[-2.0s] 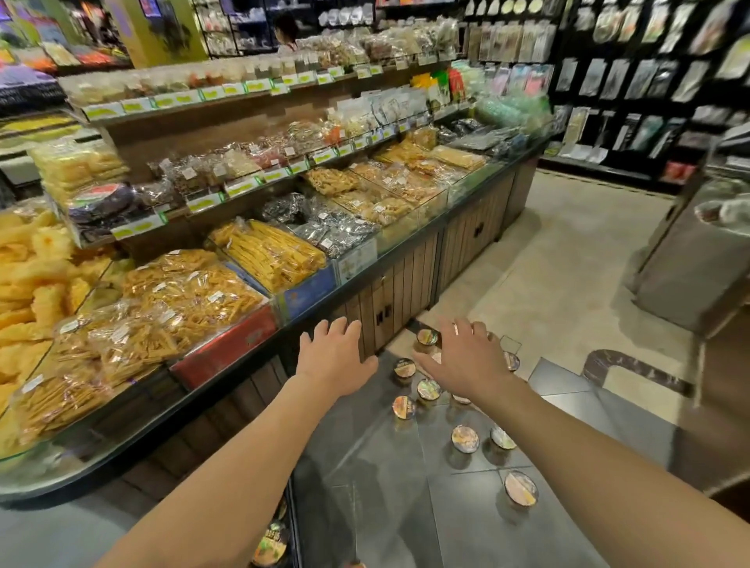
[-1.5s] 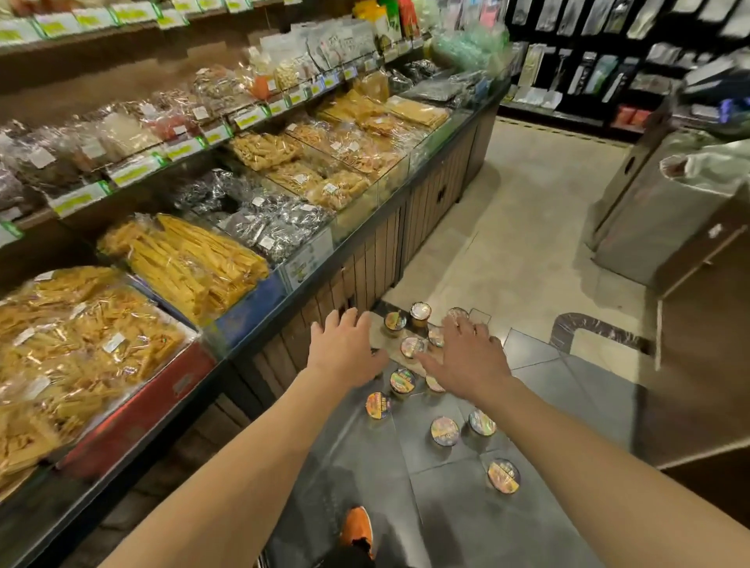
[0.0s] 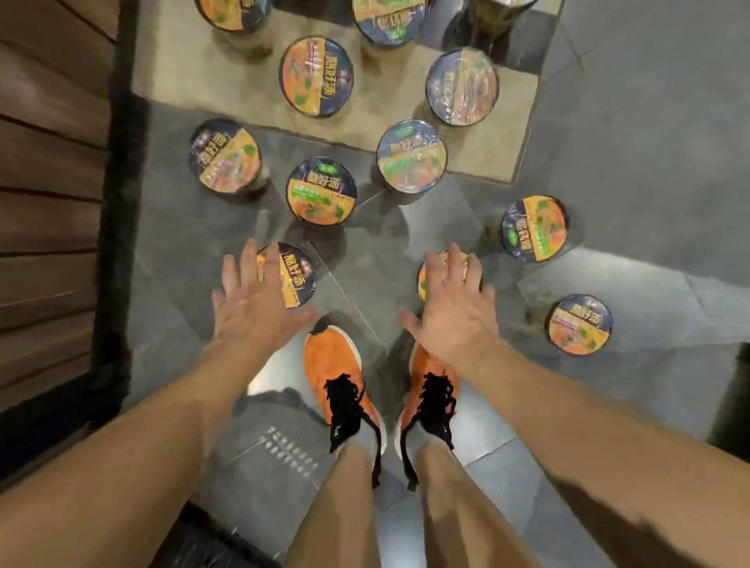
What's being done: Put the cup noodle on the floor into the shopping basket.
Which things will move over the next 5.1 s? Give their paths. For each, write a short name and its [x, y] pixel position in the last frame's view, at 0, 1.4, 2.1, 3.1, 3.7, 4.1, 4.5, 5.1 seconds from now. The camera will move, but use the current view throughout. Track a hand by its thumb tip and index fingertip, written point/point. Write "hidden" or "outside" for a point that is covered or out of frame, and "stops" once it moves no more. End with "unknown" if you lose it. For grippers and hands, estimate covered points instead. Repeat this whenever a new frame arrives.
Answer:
cup noodle with black and orange lid: [285, 275] hidden hidden hidden hidden hidden outside outside
cup noodle with black and orange lid: [448, 279] hidden hidden hidden hidden hidden outside outside

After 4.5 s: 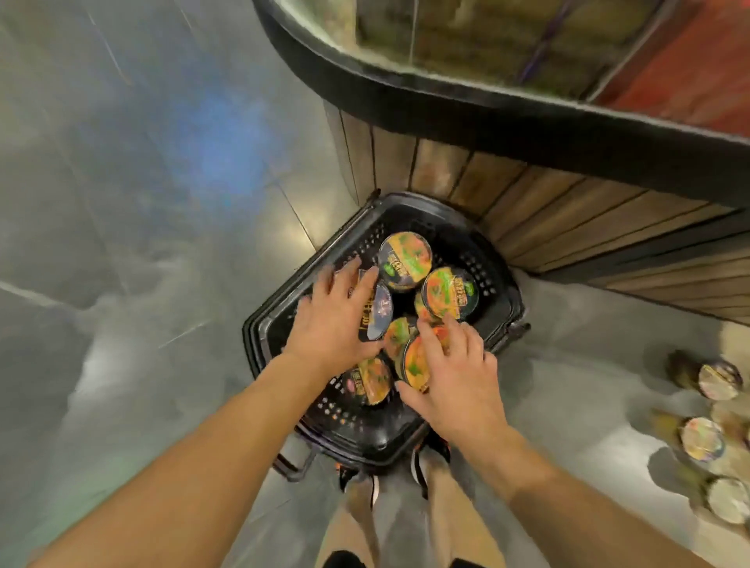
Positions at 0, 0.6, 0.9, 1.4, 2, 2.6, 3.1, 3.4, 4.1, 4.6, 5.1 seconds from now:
cup noodle with black and orange lid: [430, 357] [409, 339] [406, 343] [410, 346] [410, 346] hidden hidden hidden hidden hidden hidden
left hand: [382, 343]/[370, 263] [381, 328]/[375, 272] [383, 327]/[374, 271] [377, 303]/[364, 257] [606, 480]/[519, 286] unknown
right hand: [394, 388]/[422, 321] [382, 353]/[407, 312] [379, 355]/[409, 315] [397, 329]/[425, 295] [692, 508]/outside unknown

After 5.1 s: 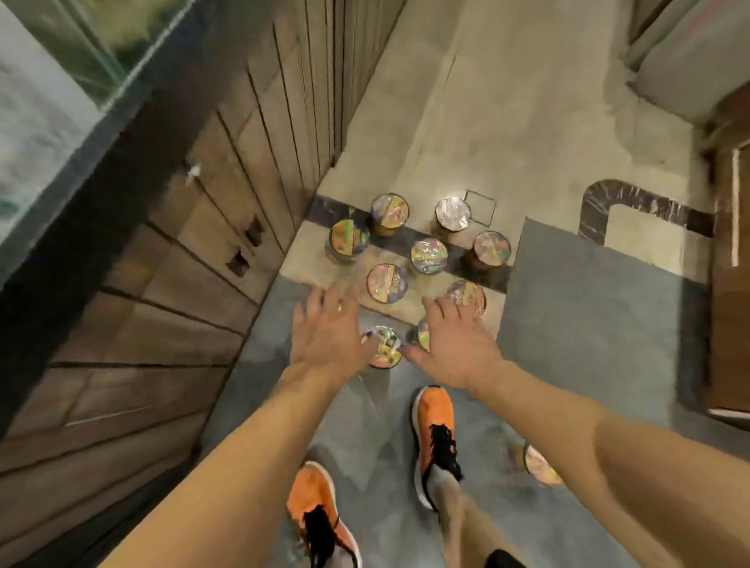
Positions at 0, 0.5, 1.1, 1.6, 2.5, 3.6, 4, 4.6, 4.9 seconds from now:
cup noodle with black and orange lid: [328, 322] [328, 322] [330, 314] [334, 269] hidden hidden hidden hidden hidden
cup noodle with black, orange and green lid: [381, 347] [381, 347] [384, 340] [425, 279] hidden hidden hidden hidden hidden
left hand: [379, 332]/[351, 284] [362, 336]/[343, 296] [349, 333]/[339, 291] [373, 297]/[344, 225] unknown
right hand: [401, 342]/[429, 299] [368, 362]/[390, 319] [368, 360]/[381, 312] [396, 310]/[425, 229] unknown

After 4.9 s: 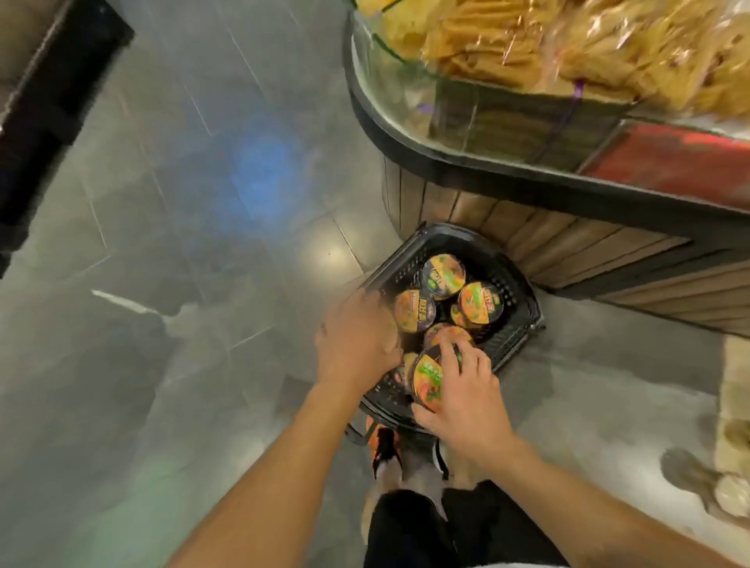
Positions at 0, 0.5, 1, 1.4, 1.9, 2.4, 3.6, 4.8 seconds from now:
cup noodle with black and orange lid: [370, 331] [377, 334] [378, 334] [382, 346] stops
cup noodle with black, orange and green lid: [437, 377] [411, 375] stops
left hand: [401, 349]/[373, 291] [391, 351]/[383, 309] [394, 354]/[387, 311] [394, 342]/[390, 309] [437, 338]/[422, 291] outside outside outside
right hand: [410, 403]/[446, 334] [386, 390]/[422, 353] [387, 395]/[418, 358] [406, 367]/[434, 346] [468, 343]/[510, 323] outside outside outside

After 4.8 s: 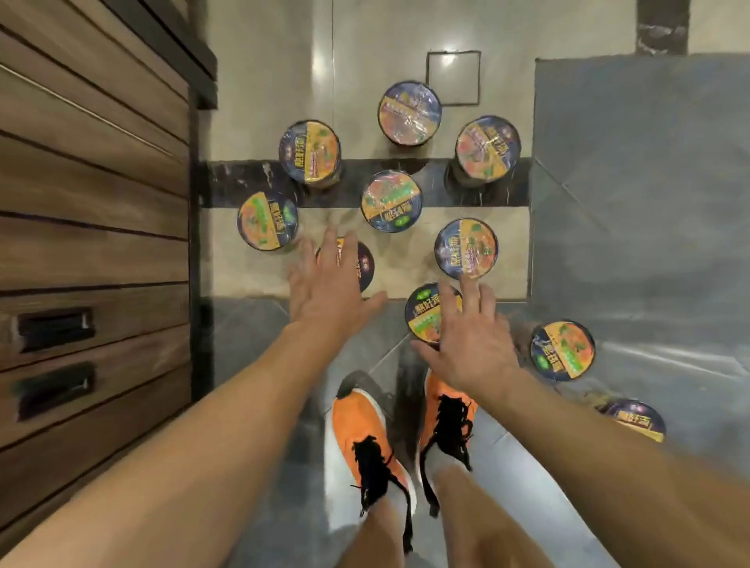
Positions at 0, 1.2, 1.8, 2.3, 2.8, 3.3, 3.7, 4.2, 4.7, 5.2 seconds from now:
cup noodle with black and orange lid: [346, 265] [243, 222] hidden hidden hidden hidden hidden hidden outside outside
cup noodle with black, orange and green lid: [434, 313] [485, 232] hidden hidden hidden hidden hidden hidden outside outside
left hand: [384, 289]/[347, 228] [312, 298]/[227, 110] unknown
right hand: [412, 337]/[446, 274] [403, 292]/[463, 103] unknown

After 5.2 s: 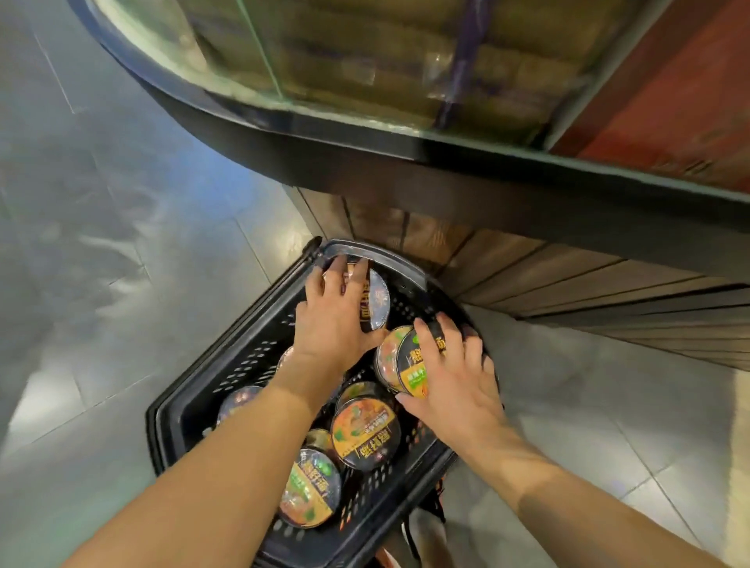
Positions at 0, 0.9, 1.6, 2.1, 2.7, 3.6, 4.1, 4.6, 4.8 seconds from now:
cup noodle with black and orange lid: [356, 299] [350, 332] [350, 332] hidden hidden hidden hidden hidden hidden
left hand: [389, 328]/[358, 257] [318, 419]/[289, 319] unknown
right hand: [395, 400]/[424, 321] [419, 420]/[482, 329] unknown

